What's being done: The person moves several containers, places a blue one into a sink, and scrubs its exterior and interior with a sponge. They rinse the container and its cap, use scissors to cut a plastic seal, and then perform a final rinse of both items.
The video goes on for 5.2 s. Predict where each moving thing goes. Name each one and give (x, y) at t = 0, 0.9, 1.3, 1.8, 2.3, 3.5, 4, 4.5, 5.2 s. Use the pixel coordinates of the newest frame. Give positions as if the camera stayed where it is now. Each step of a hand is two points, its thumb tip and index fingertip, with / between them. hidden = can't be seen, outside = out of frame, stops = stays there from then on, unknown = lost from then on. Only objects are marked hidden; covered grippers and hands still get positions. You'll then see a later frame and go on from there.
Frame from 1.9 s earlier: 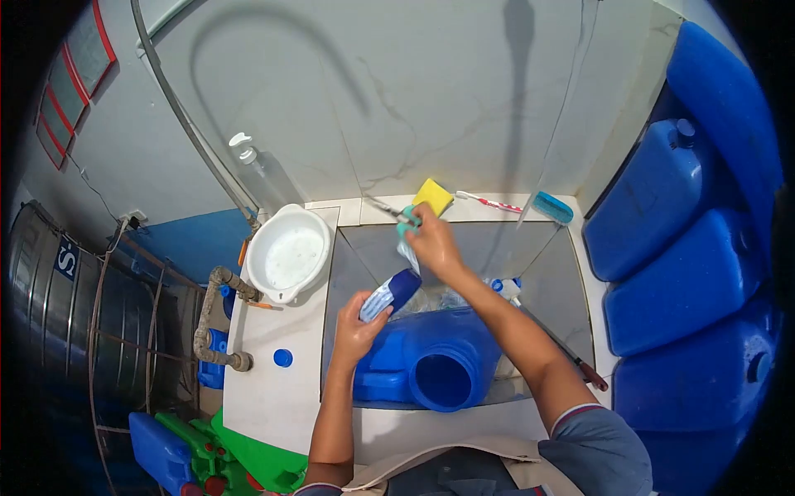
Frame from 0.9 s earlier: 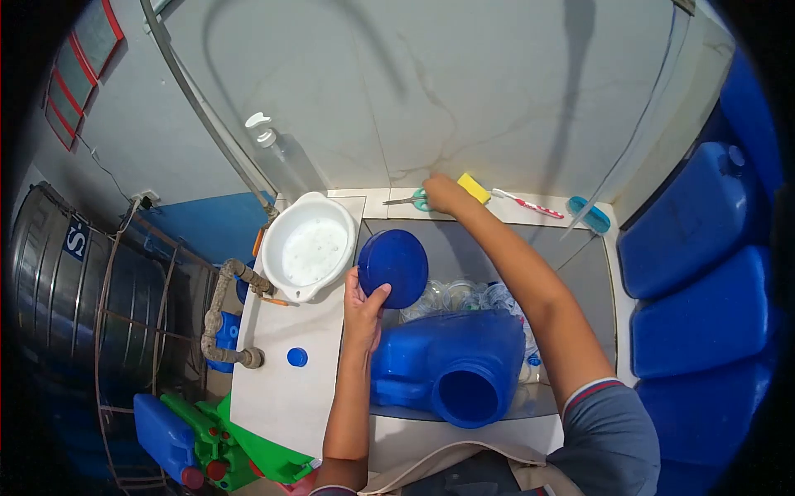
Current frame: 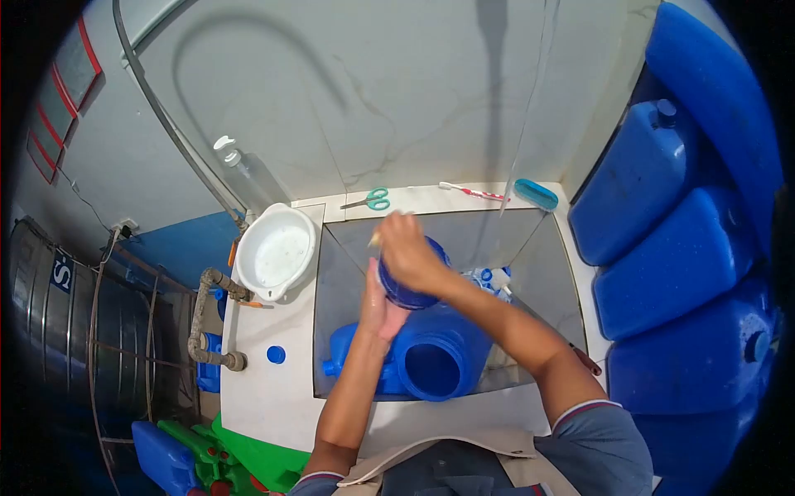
large blue water container with tap: (414, 351) (414, 351) (414, 351) (414, 351) (414, 351) (414, 351) (417, 319) (422, 297) (403, 319)
large dark blue lid: (411, 273) (415, 289) (383, 301) (286, 321) (277, 331) (292, 330) stops
small blue cap: (276, 355) (276, 355) (276, 355) (279, 353) (282, 349) hidden (290, 336) stops
yellow and green sponge: (375, 238) (391, 241) (376, 259) (302, 323) (281, 344) (404, 342) (400, 252) (275, 264) (420, 257)
left hand: (364, 258)/(397, 248) (359, 267)/(403, 255) (348, 281)/(383, 268) (280, 358)/(264, 346) (264, 336)/(286, 341) (295, 338)/(281, 319) (389, 327)/(370, 314) (379, 295)/(372, 287) (367, 309)/(361, 323)
right hand: (389, 246)/(385, 235) (394, 242)/(399, 242) (366, 290)/(371, 251) (291, 330)/(302, 318) (296, 353)/(284, 344) (420, 350)/(409, 341) (405, 258)/(401, 251) (278, 266)/(273, 257) (417, 268)/(418, 252)

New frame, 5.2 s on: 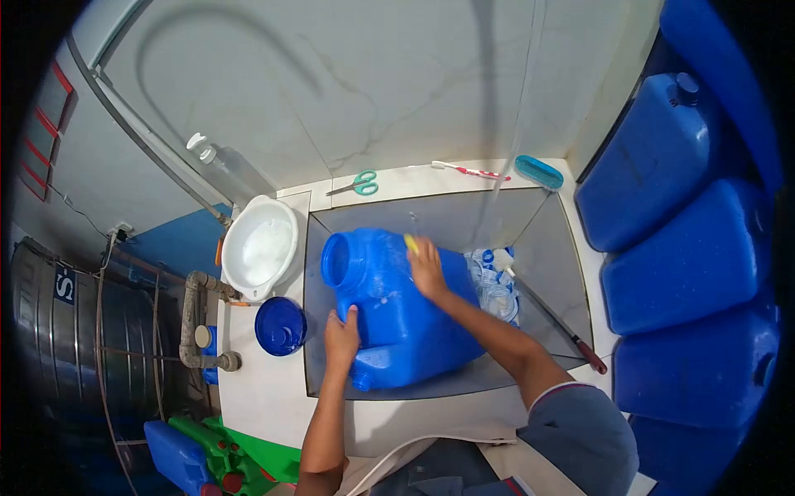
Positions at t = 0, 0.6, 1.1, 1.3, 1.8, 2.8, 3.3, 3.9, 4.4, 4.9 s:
large blue water container with tap: (400, 308) (401, 312) (402, 312) (400, 313) (395, 315) (416, 319) (405, 313) (406, 308) (413, 305) (424, 313)
yellow and green sponge: (412, 244) (419, 333) (404, 332) (422, 244) (413, 263) (466, 260) (480, 290) (432, 290) (430, 273) (445, 271)
left hand: (355, 306)/(350, 320) (341, 309)/(341, 325) (340, 311)/(337, 326) (340, 310)/(337, 325) (336, 311)/(330, 323) (353, 337)/(352, 335) (362, 300)/(355, 284) (356, 291)/(349, 280) (376, 285)/(365, 268) (393, 317)/(384, 296)
right hand: (409, 257)/(409, 240) (418, 350)/(417, 327) (406, 349)/(408, 324) (425, 248)/(425, 244) (411, 273)/(414, 262) (466, 268)/(460, 263) (467, 287)/(466, 288) (426, 298)/(437, 285) (430, 286)/(441, 264) (467, 280)/(467, 260)

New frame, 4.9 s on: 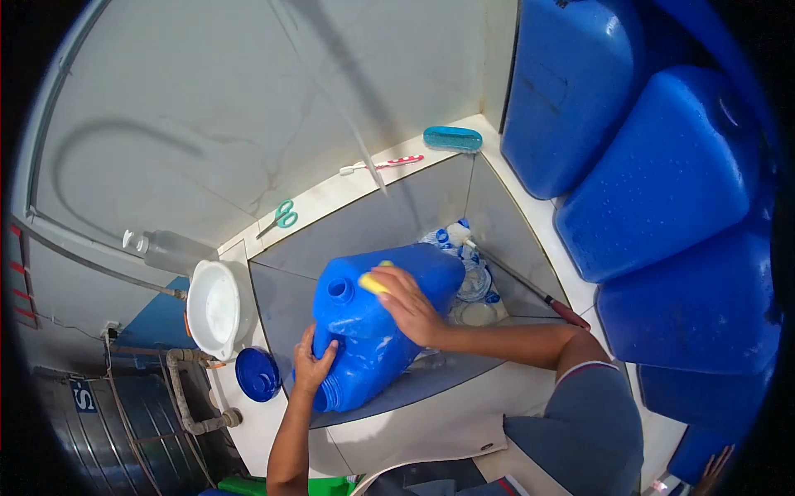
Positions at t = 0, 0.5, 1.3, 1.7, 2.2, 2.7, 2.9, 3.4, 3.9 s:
large blue water container with tap: (379, 322) (371, 333) (374, 335) (360, 342) (358, 324) (354, 324) (366, 328) (368, 336) (362, 338)
yellow and green sponge: (375, 280) (387, 259) (352, 271) (395, 263) (372, 310) (376, 308) (328, 259) (303, 214) (332, 196)
left hand: (339, 342)/(325, 324) (350, 350)/(332, 327) (352, 312)/(334, 298) (357, 328)/(340, 306) (337, 323)/(305, 309) (320, 339)/(311, 339) (325, 354)/(317, 350) (336, 376)/(324, 372) (334, 371)/(322, 366)
right hand: (394, 286)/(388, 265) (398, 266)/(394, 263) (367, 282)/(362, 265) (397, 275)/(395, 261) (384, 331)/(366, 326) (370, 327)/(360, 317) (342, 270)/(336, 261) (308, 224)/(302, 215) (288, 227)/(288, 220)

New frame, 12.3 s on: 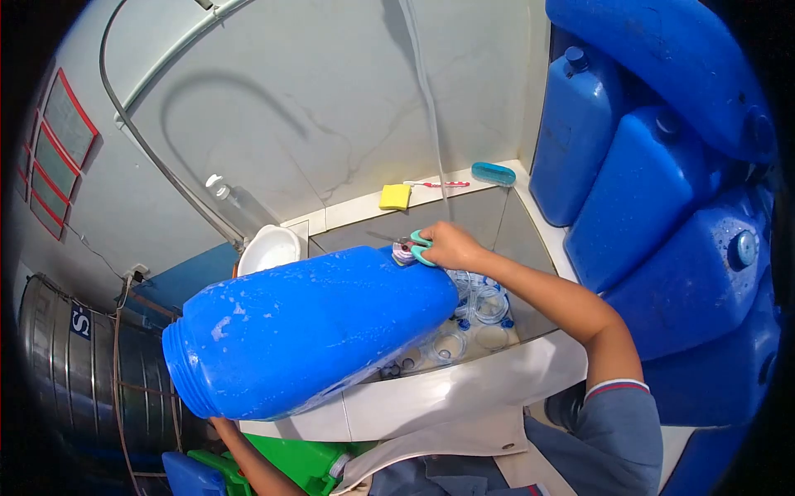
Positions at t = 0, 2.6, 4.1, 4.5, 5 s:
teal-handled scissors: (410, 244) (358, 203) stops
yellow and green sponge: (395, 196) (278, 250) (371, 210) (274, 255) (274, 255)
right hand: (421, 252)/(427, 250) (283, 240)/(271, 237) (350, 202)/(367, 206) (316, 191)/(316, 194) (479, 167)/(481, 161)

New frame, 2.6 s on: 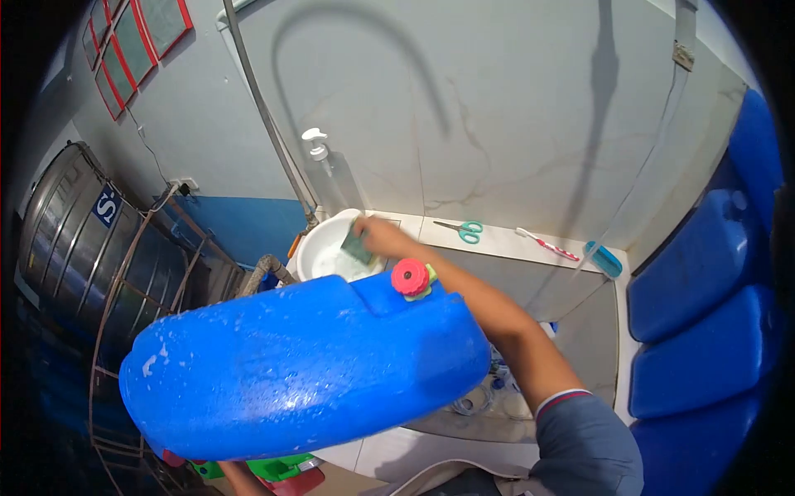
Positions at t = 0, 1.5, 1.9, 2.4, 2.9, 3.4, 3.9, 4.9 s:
large blue water container with tap: hidden hidden hidden (440, 349) (448, 346) (440, 353) (446, 351) (459, 349)
yellow and green sponge: (359, 244) (481, 247) (353, 250) stops
teal scrub brush: (604, 258) (604, 258) (604, 258) (597, 253) hidden hidden hidden (592, 290)
right hand: (374, 242)/(361, 231) (477, 240)/(486, 248) (444, 210)/(440, 211) (599, 249)/(603, 244) (549, 296)/(547, 285) (531, 334)/(527, 326) (544, 336)/(533, 337) (595, 285)/(600, 282)

